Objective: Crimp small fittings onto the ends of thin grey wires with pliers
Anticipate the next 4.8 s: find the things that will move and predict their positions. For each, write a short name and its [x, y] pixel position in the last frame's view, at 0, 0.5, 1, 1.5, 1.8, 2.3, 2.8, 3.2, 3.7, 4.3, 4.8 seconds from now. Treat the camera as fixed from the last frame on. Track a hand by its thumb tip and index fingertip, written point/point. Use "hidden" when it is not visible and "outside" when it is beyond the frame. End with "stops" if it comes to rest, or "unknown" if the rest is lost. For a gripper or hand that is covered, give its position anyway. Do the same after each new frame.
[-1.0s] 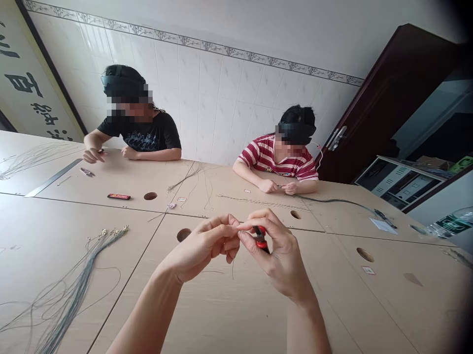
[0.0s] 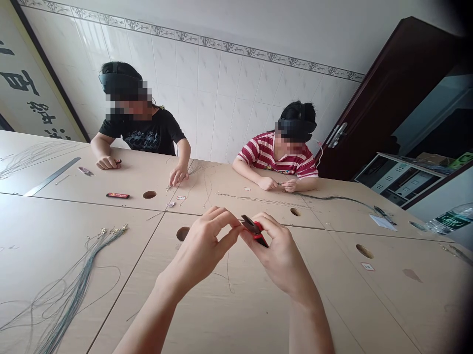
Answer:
thin grey wire: [228, 248] [229, 242] [232, 241] [233, 242] [231, 242] [230, 243] [233, 242] [235, 242] stops
left hand: [240, 226]/[242, 235] [237, 216]/[233, 227] [238, 218]/[237, 224] [239, 223]/[237, 230] [239, 224]/[237, 231] [233, 222]/[230, 234] [228, 223]/[228, 235] [228, 223]/[234, 239] [231, 227]/[230, 240] [230, 228]/[229, 238] [230, 217]/[224, 231]
right hand: [244, 228]/[256, 241] [241, 226]/[244, 234] [243, 225]/[248, 238] [244, 225]/[249, 239] [244, 226]/[249, 239] [243, 232]/[253, 244] [241, 233]/[249, 245] [242, 233]/[242, 243] [243, 236]/[249, 247] stops

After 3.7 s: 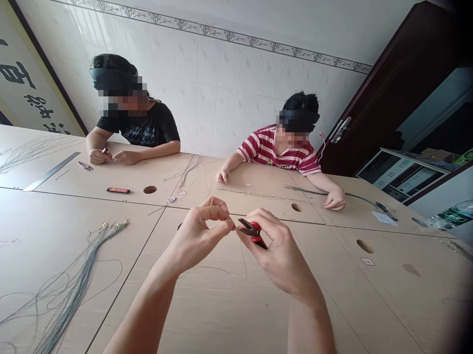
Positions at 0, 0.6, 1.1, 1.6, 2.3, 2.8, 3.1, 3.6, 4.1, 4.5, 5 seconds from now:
red-handled pliers: [253, 232] [254, 233] [256, 230] [272, 223] [280, 223] [283, 224] [283, 224] [281, 219] [260, 250] [278, 266] [281, 221]
thin grey wire: [239, 238] [239, 239] [238, 238] [240, 232] [240, 233] [244, 233] [242, 234] [239, 244] [202, 242] [232, 258] [255, 254]
left hand: [232, 222]/[231, 235] [231, 223]/[230, 233] [232, 212]/[225, 226] [250, 229]/[249, 243] [248, 238]/[236, 262] [245, 236]/[246, 251] [254, 257]/[261, 213] [188, 327]/outside [108, 180]/[138, 166] [219, 198]/[236, 214] [264, 265]/[256, 345]
right hand: [244, 231]/[250, 242] [244, 231]/[251, 242] [242, 227]/[253, 240] [254, 218]/[260, 232] [259, 213]/[265, 228] [270, 214]/[270, 221] [270, 214]/[271, 222] [279, 206]/[279, 209] [239, 252]/[241, 261] [253, 275]/[255, 284] [273, 208]/[276, 214]

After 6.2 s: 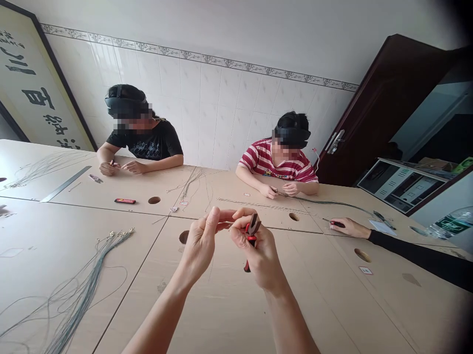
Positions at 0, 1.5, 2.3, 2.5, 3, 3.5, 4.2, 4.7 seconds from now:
red-handled pliers: [252, 237] [248, 236] [246, 230] [243, 232] [235, 241] [219, 257] [230, 244] [232, 243]
thin grey wire: [225, 222] [229, 230] [223, 223] [222, 223] [212, 215] [215, 216] [219, 219] [220, 221]
left hand: [219, 207]/[239, 217] [226, 223]/[225, 234] [218, 218]/[216, 229] [218, 216]/[215, 227] [209, 212]/[206, 221] [213, 213]/[210, 224] [216, 216]/[211, 227] [217, 217]/[213, 230]
right hand: [233, 230]/[234, 238] [234, 233]/[235, 236] [231, 226]/[230, 229] [228, 227]/[232, 236] [232, 230]/[225, 234] [208, 256]/[206, 273] [224, 246]/[232, 259] [230, 246]/[235, 257]

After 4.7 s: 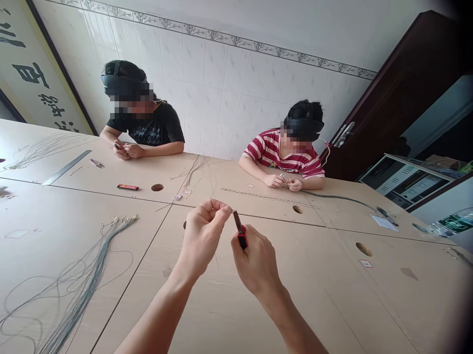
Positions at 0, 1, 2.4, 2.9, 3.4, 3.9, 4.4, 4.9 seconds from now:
red-handled pliers: [241, 233] [243, 233] [249, 233] [252, 234] [253, 230] [257, 230] [260, 232] [259, 236]
thin grey wire: [230, 210] [231, 212] [236, 216] [239, 217] [247, 217] [252, 219] [255, 221] [257, 224]
left hand: [227, 207]/[223, 220] [229, 208]/[224, 220] [234, 214]/[232, 226] [236, 214]/[234, 227] [249, 218]/[233, 240] [256, 220]/[255, 242] [255, 221]/[253, 238] [257, 225]/[258, 244]
right hand: [238, 236]/[244, 248] [241, 234]/[243, 244] [245, 231]/[249, 246] [246, 230]/[253, 247] [248, 232]/[253, 247] [251, 231]/[254, 246] [249, 228]/[256, 250] [247, 230]/[254, 252]

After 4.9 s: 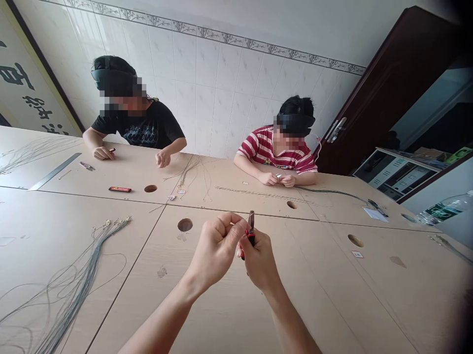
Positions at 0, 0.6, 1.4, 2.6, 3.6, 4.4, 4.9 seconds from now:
red-handled pliers: [250, 232] [246, 234] [250, 236] [262, 229] stops
thin grey wire: [245, 220] [240, 220] [227, 225] [233, 222] [237, 220] [235, 223] [236, 224]
left hand: [246, 222]/[247, 240] [239, 219]/[240, 232] [227, 209]/[228, 220] [230, 219]/[227, 229] [232, 217]/[231, 226] [230, 218]/[229, 227] [234, 222]/[234, 228]
right hand: [237, 227]/[245, 248] [232, 229]/[245, 251] [231, 232]/[231, 243] [237, 229]/[238, 229] [241, 223]/[244, 237] stops

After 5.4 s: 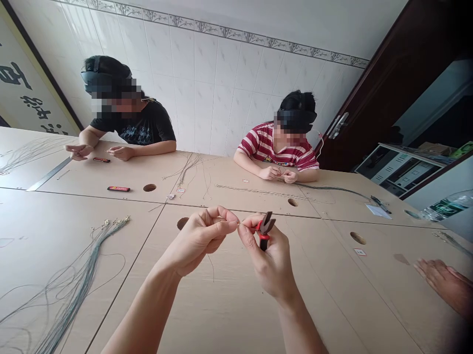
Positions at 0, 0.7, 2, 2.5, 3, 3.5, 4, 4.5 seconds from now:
red-handled pliers: [264, 232] [264, 232] [268, 234] [260, 235] [255, 237] [249, 239] stops
thin grey wire: [238, 223] [239, 222] [241, 220] [235, 220] [233, 223] [229, 228] [228, 230] [229, 233]
left hand: [237, 221]/[232, 226] [238, 219]/[231, 225] [244, 219]/[236, 226] [230, 216]/[232, 225] [231, 223]/[226, 229] [224, 226]/[222, 236] [221, 228]/[219, 239] [221, 231]/[222, 240]
right hand: [242, 226]/[244, 237] [242, 227]/[245, 236] [243, 228]/[247, 239] [240, 228]/[242, 238] [239, 229]/[244, 240] [240, 235]/[239, 241] [240, 239]/[237, 244] [240, 239]/[239, 245]

